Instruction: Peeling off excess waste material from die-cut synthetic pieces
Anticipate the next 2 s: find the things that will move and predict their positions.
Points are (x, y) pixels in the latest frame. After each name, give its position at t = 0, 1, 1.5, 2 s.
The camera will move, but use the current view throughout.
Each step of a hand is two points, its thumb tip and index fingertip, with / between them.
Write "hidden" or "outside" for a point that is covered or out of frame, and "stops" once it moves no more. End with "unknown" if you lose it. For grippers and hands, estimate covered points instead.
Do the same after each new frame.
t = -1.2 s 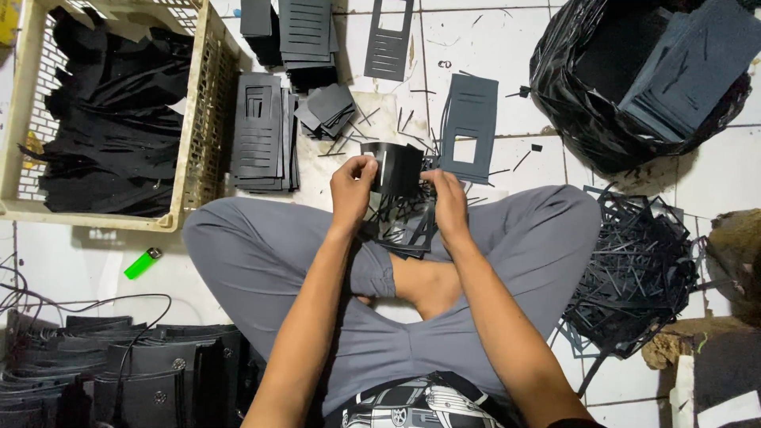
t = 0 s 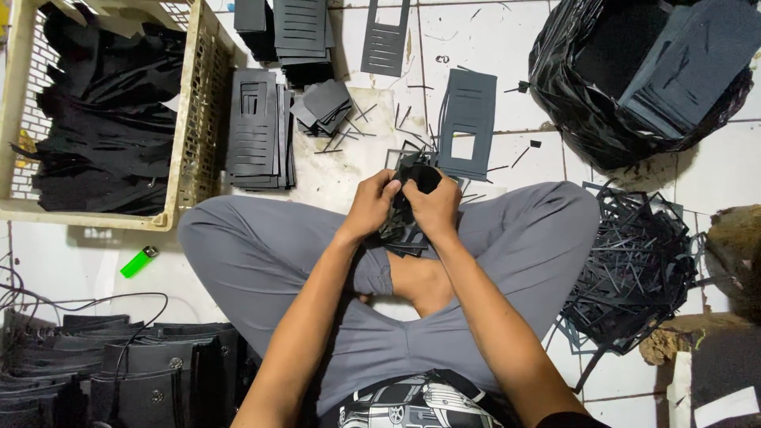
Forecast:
left hand: (396, 183)/(400, 189) (394, 182)/(392, 180) (393, 181)/(393, 179) (385, 173)/(386, 170)

